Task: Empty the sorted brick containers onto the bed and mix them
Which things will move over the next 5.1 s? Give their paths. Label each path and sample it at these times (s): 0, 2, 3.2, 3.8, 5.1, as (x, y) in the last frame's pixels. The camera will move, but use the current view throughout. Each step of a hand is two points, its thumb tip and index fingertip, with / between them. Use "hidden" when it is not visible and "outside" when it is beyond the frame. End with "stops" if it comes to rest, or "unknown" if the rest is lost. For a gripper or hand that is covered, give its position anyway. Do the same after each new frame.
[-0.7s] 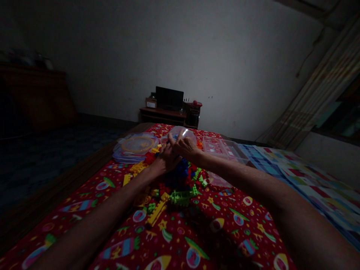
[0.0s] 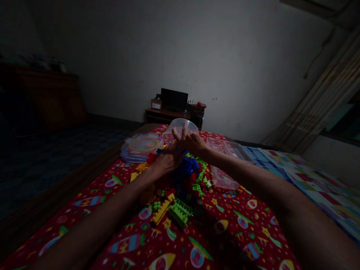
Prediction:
round clear plastic container: (183, 131) (255, 170) (259, 168) stops
rectangular clear plastic container: (204, 147) (204, 147) (204, 147) (200, 147) (193, 150)
bunch of orange toy bricks: (204, 146) (204, 146) (204, 146) (199, 146) (191, 147)
left hand: (184, 154)/(186, 151) (180, 167)/(185, 161) (180, 168)/(186, 161) (181, 168)/(186, 162) (184, 147)/(180, 142)
right hand: (183, 138)/(172, 129) (268, 172)/(263, 175) (230, 182)/(231, 184) (210, 155)/(206, 153) (206, 150)/(199, 150)

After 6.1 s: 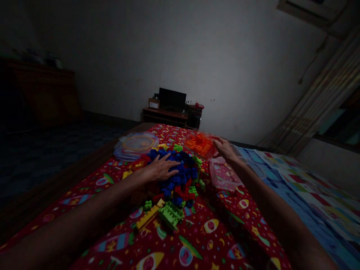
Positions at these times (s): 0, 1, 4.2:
rectangular clear plastic container: (200, 146) (178, 157) (196, 139)
bunch of orange toy bricks: (199, 144) (177, 160) (179, 157)
left hand: (176, 171)/(180, 165) (174, 151)/(174, 152) (150, 150)/(159, 142)
right hand: (213, 141)/(208, 137) (187, 153)/(182, 142) (188, 152)/(187, 152)

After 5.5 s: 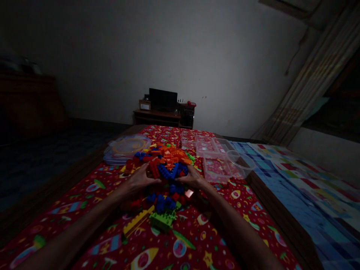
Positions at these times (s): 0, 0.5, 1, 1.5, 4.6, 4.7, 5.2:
pile of mixed-colour toy bricks: (166, 176) (169, 176) (163, 180) (160, 177) (161, 181) (161, 181) (161, 177)
left hand: (163, 180)/(160, 162) (174, 167)/(170, 151) (134, 222)/(139, 181) (147, 177)/(151, 159) (161, 147)/(158, 142) (160, 145)/(158, 140) unknown
right hand: (175, 180)/(177, 160) (183, 166)/(185, 154) (182, 215)/(176, 179) (166, 175)/(160, 164) (160, 139)/(158, 144) (163, 139)/(161, 142) (180, 248)/(161, 227)

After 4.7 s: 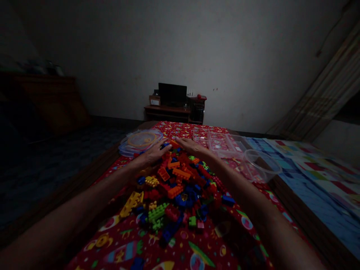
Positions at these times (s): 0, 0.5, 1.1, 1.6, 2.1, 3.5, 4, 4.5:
right hand: (175, 137)/(173, 141) (199, 265)/(177, 239) (184, 162)/(177, 150) (195, 159)/(198, 153) unknown

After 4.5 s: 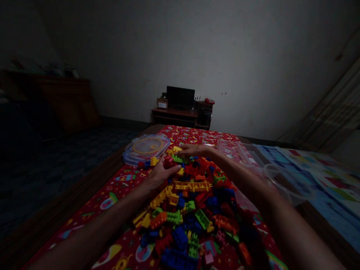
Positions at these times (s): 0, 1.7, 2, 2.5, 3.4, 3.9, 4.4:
pile of mixed-colour toy bricks: (190, 204) (192, 202) (199, 207) (192, 199) (191, 200) (193, 199) (196, 196)
right hand: (177, 156)/(174, 155) (183, 151)/(179, 153) (209, 162)/(202, 161) (222, 244)/(209, 206) (245, 269)/(241, 229) (208, 193)/(199, 181) (223, 183)/(216, 167)

